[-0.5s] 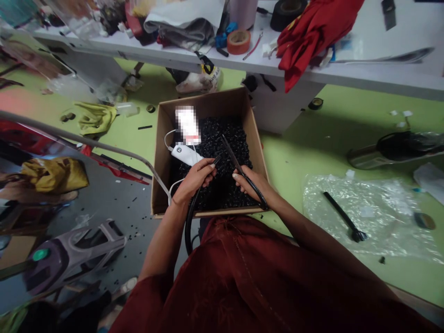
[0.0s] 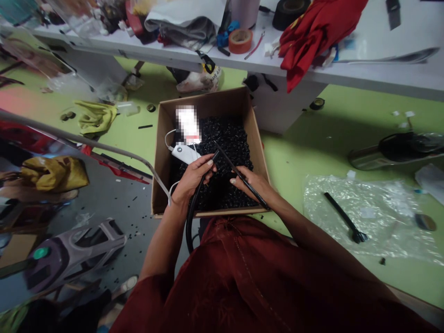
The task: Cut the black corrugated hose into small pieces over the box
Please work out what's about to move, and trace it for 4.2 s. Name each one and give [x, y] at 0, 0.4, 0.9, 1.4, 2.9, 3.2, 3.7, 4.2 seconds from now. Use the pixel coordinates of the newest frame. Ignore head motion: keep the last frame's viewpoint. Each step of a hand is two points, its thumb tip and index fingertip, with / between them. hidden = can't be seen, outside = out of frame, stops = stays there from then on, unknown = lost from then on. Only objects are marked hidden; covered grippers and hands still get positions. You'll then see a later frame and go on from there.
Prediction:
left hand: [215, 162]/[217, 156] [217, 164]/[218, 162] [220, 168]/[221, 165] [221, 167]/[220, 168] [214, 164]/[217, 154] [215, 163]/[217, 161] [219, 167]/[221, 161] [219, 167]/[223, 161]

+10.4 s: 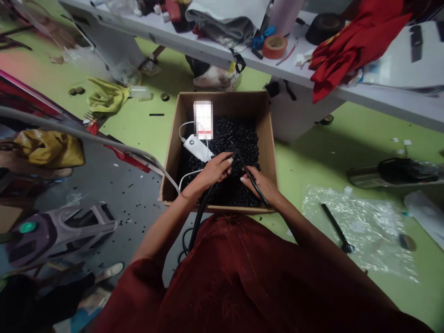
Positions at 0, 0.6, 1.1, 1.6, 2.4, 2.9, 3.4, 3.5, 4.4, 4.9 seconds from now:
black corrugated hose bundle: [204, 201] [197, 197] [199, 193] [199, 189] [199, 187] stops
large black-handled scissors: [248, 172] [250, 170] [248, 167] [246, 166] [248, 168] [249, 169] [249, 167] [253, 164] [249, 167] [248, 167]
right hand: [242, 180]/[242, 170] [243, 179]/[243, 169] [241, 179]/[242, 167] [240, 175]/[241, 163] [243, 175]/[241, 168] [248, 178]/[244, 173] [247, 175]/[244, 171] [248, 173]/[245, 171] [242, 178]/[244, 165] [241, 179]/[243, 166]

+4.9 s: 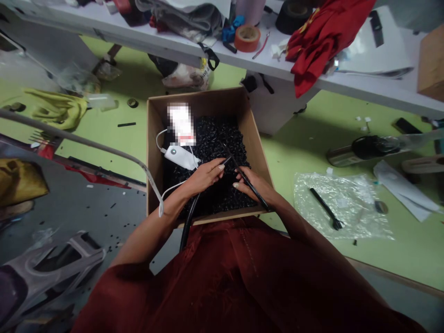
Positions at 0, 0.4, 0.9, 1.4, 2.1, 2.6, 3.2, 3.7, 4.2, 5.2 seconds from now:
left hand: [226, 166]/[231, 165] [227, 166]/[224, 172] [225, 167]/[220, 174] [222, 165]/[227, 165] [222, 159]/[225, 152] [224, 159]/[227, 156] [227, 164]/[230, 161] [228, 166]/[222, 170] [226, 165]/[222, 169] [222, 157]/[224, 154]
right hand: [235, 186]/[234, 170] [238, 181]/[236, 176] [240, 181]/[237, 178] [241, 175]/[239, 173] [239, 177]/[238, 163] [235, 182]/[235, 166] [236, 181]/[236, 169] [239, 179]/[238, 173] [241, 179]/[239, 175] [237, 179]/[237, 165]

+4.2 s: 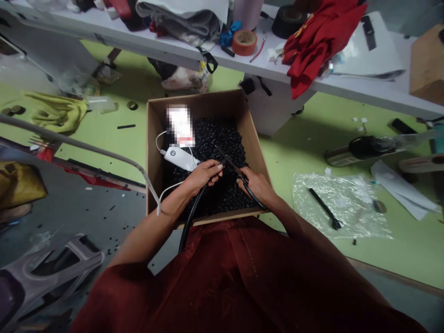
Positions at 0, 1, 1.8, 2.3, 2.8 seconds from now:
left hand: [225, 166]/[221, 170] [221, 158]/[223, 155] [225, 163]/[227, 158] [225, 164]/[228, 160] [226, 165]/[227, 169]
right hand: [240, 180]/[238, 176] [236, 180]/[236, 166] [233, 185]/[234, 168] [235, 181]/[235, 172] [240, 181]/[238, 176]

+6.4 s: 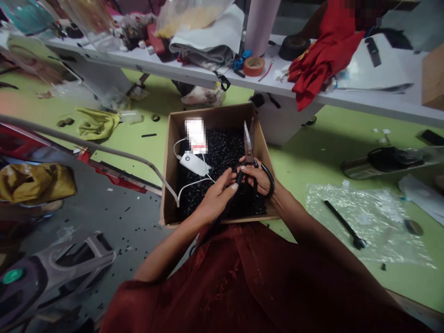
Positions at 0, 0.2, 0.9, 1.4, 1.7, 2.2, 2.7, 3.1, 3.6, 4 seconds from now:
black corrugated hose bundle: [216, 220] [220, 210] [213, 205] [212, 203] [208, 205] [207, 198] [203, 200] [200, 200] stops
large black-handled scissors: [250, 159] [248, 152] [248, 152] [247, 155] [245, 155] [242, 163] [240, 166] [239, 167] stops
left hand: [236, 185]/[234, 169] [238, 178]/[238, 168] [246, 170]/[252, 155] [244, 171]/[248, 159] [233, 163]/[235, 155] [223, 155]/[224, 149] [223, 160]/[227, 153] [223, 160]/[228, 154] [223, 163]/[228, 162] [223, 164]/[227, 165]
right hand: [241, 169]/[242, 162] [238, 163]/[239, 156] [243, 163]/[243, 165] [244, 166]/[246, 164] [241, 163]/[243, 160] [234, 172]/[236, 158] [232, 175]/[233, 161] [233, 172]/[233, 164] [235, 175]/[234, 173] [235, 174]/[235, 174]

